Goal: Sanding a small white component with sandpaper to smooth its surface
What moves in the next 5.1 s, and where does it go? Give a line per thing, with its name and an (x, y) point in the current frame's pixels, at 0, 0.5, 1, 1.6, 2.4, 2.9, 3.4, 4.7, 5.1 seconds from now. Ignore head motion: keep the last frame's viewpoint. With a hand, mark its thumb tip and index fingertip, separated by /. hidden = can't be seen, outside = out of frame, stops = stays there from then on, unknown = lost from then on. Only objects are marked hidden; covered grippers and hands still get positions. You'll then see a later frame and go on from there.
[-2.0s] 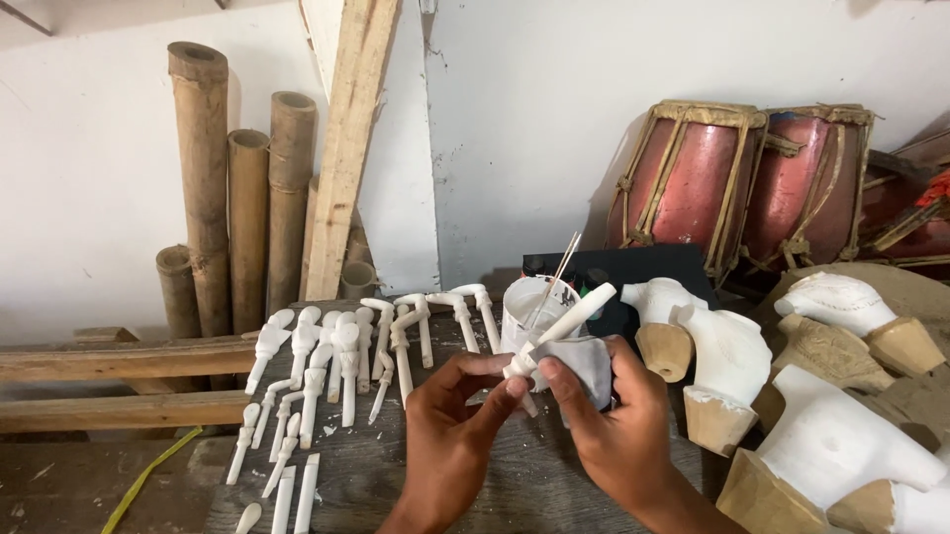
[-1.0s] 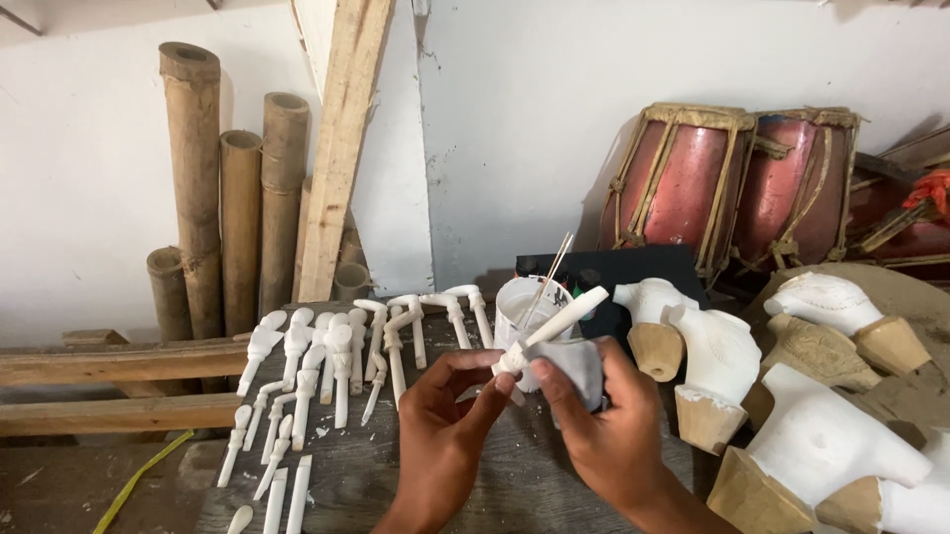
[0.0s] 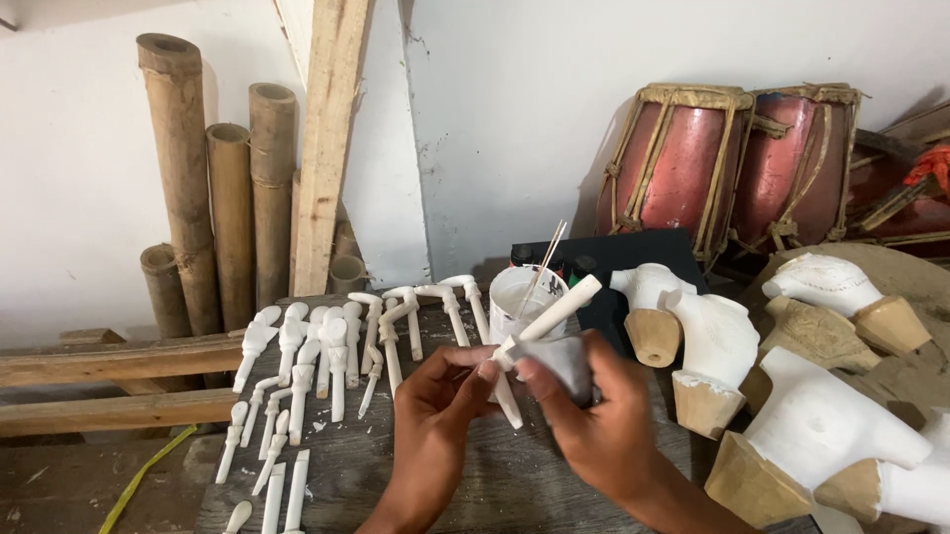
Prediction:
white carved puppet arm: (534, 331) (529, 335) (530, 337) (528, 336) (526, 356) (548, 354) (530, 335) (534, 337) (521, 354)
folded grey sandpaper: (560, 365) (551, 371) (550, 375) (553, 371) (579, 347) (595, 366) (587, 363) (570, 367) (573, 359)
left hand: (493, 367)/(503, 360) (488, 367)/(501, 380) (490, 367)/(500, 386) (490, 367)/(497, 386) (514, 389)/(506, 369) (492, 358)/(511, 355) (499, 376)/(491, 344) (514, 379)/(501, 368) (507, 380)/(502, 373)
right hand: (527, 374)/(546, 387) (517, 388)/(535, 391) (514, 380)/(549, 397) (523, 380)/(536, 380) (547, 347)/(549, 340) (560, 358)/(566, 349) (556, 360)/(559, 331) (531, 366)/(552, 355) (536, 356)/(551, 348)

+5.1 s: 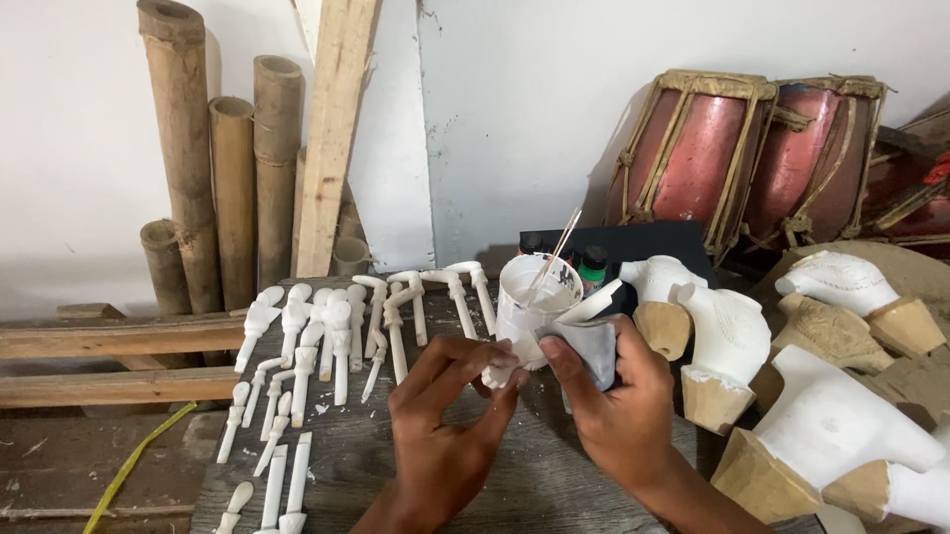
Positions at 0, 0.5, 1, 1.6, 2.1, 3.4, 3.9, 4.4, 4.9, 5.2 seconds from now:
white carved puppet arm: (534, 344) (544, 327) (547, 330) (535, 342) (535, 345) (528, 347) (530, 358) (526, 351) (532, 352) (536, 353)
folded grey sandpaper: (588, 352) (576, 360) (585, 359) (606, 350) (612, 341) (604, 342) (597, 353) (587, 354) (612, 342) (609, 348)
left hand: (520, 370)/(515, 364) (528, 376)/(518, 364) (508, 377)/(524, 366) (506, 363)/(501, 354) (527, 369)/(513, 358) (516, 368)/(510, 362) (520, 364)/(523, 370) (504, 360)/(509, 373) (508, 362)/(519, 375) (512, 363)/(519, 379)
right hand: (550, 346)/(565, 339) (536, 362)/(555, 366) (546, 358)/(562, 360) (573, 335)/(571, 317) (574, 334)/(586, 333) (567, 343)/(569, 332) (559, 362)/(561, 342) (552, 352)/(557, 348) (577, 343)/(578, 337) (569, 345)/(581, 339)

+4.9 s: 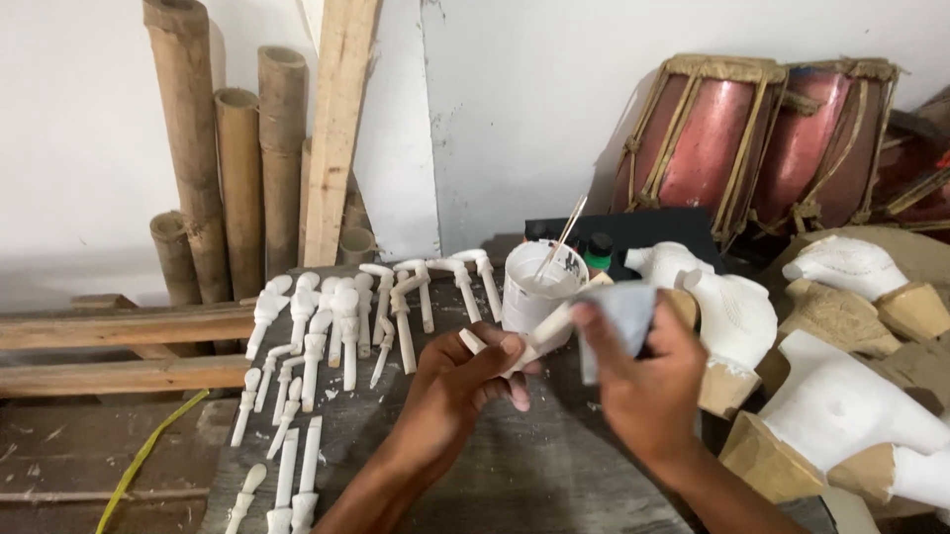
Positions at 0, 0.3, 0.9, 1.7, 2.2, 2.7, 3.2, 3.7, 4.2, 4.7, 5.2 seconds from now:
folded grey sandpaper: (619, 323) (615, 329) (604, 333) (587, 337) (579, 334) (615, 320) (581, 341) (587, 338) (617, 320) (580, 344) (621, 316)
left hand: (516, 344)/(526, 357) (519, 345)/(527, 361) (517, 344)/(523, 360) (523, 349)/(503, 350) (525, 346)/(508, 348) (531, 352)/(517, 352) (529, 350)/(510, 356) (525, 353)/(507, 358) (535, 354)/(521, 352) (527, 355)/(519, 363) (535, 360)/(519, 358)
right hand: (584, 325)/(585, 319) (576, 326)/(588, 321) (562, 337)/(570, 327) (552, 340)/(558, 332) (542, 344)/(547, 330) (576, 315)/(593, 320) (542, 349)/(558, 347) (548, 340)/(562, 341) (581, 310)/(586, 307) (542, 350)/(549, 342) (588, 312)/(585, 309)

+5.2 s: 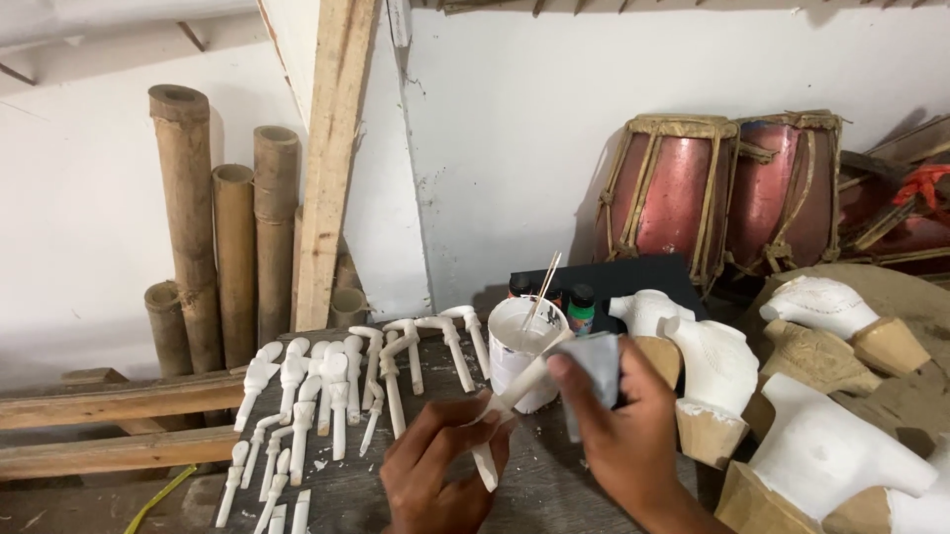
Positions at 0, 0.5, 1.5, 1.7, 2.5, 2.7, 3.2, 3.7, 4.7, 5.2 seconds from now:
folded grey sandpaper: (592, 372) (548, 403) (548, 404) (587, 375) (549, 406) (596, 369) (569, 393) (606, 361) (549, 403) (602, 371)
left hand: (511, 421)/(495, 420) (506, 415)/(491, 423) (502, 418)/(487, 421) (511, 421)/(493, 424) (505, 421)/(501, 429) (514, 423)/(505, 427) (512, 420)/(505, 433) (510, 424)/(513, 428) (508, 412)/(501, 400) (515, 415)/(498, 413)
right hand: (559, 371)/(559, 366) (514, 404)/(531, 406) (512, 406)/(525, 405) (558, 374)/(558, 369) (511, 411)/(518, 404) (564, 365)/(563, 359) (541, 393)/(536, 387) (581, 360)/(575, 348) (519, 401)/(526, 380) (565, 359)/(572, 354)

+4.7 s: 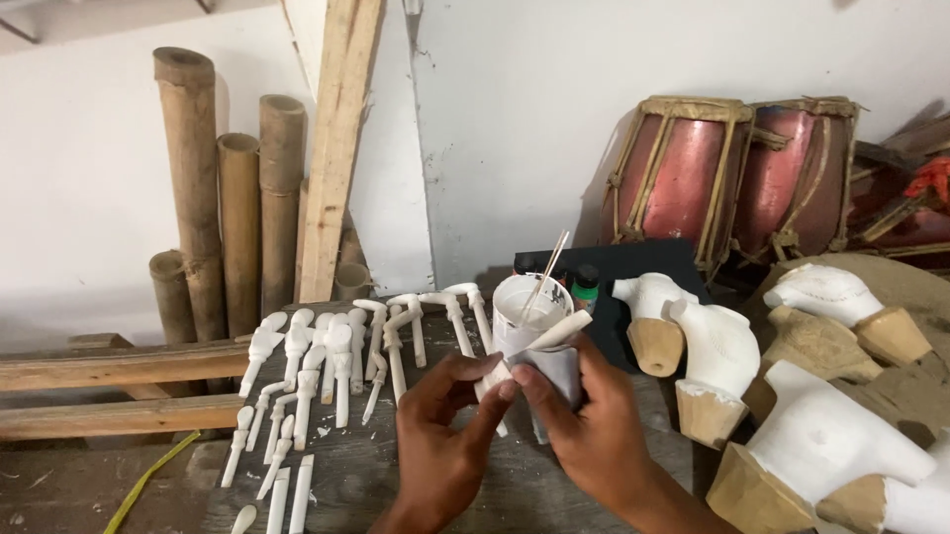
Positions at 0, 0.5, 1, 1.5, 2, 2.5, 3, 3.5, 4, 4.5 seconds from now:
folded grey sandpaper: (554, 377) (607, 347) (563, 370) (563, 363) (564, 367) (562, 368) (587, 356) (561, 370) (597, 341) (557, 368)
right hand: (524, 373)/(531, 354) (571, 334)/(577, 331) (529, 371)/(529, 348) (530, 362)/(531, 337) (531, 365)/(532, 334) (530, 367)/(529, 334) (556, 353)/(560, 356) (528, 379)/(531, 372) (564, 329)/(567, 334) (525, 373)/(532, 375)

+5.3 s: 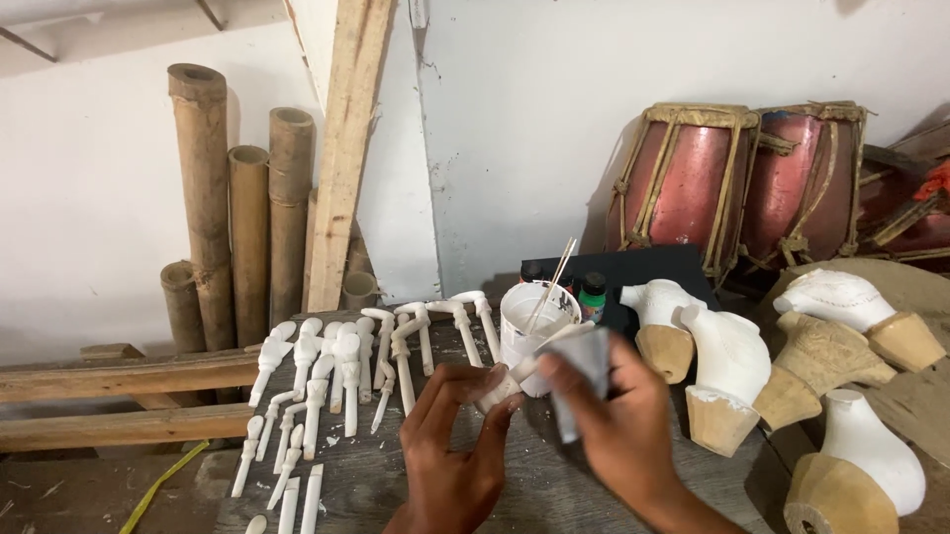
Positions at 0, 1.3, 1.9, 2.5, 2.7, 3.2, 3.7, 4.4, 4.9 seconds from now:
folded grey sandpaper: (582, 366) (568, 374) (601, 350) (582, 369) (589, 366) (589, 368) (588, 364) (575, 369) (594, 353)
right hand: (550, 368)/(553, 357) (538, 379)/(537, 367) (567, 341)/(570, 336) (553, 373)/(549, 369) (555, 363)/(557, 351) (556, 371)/(553, 366) (554, 360)/(558, 348) (543, 372)/(541, 357) (553, 352)/(566, 359)

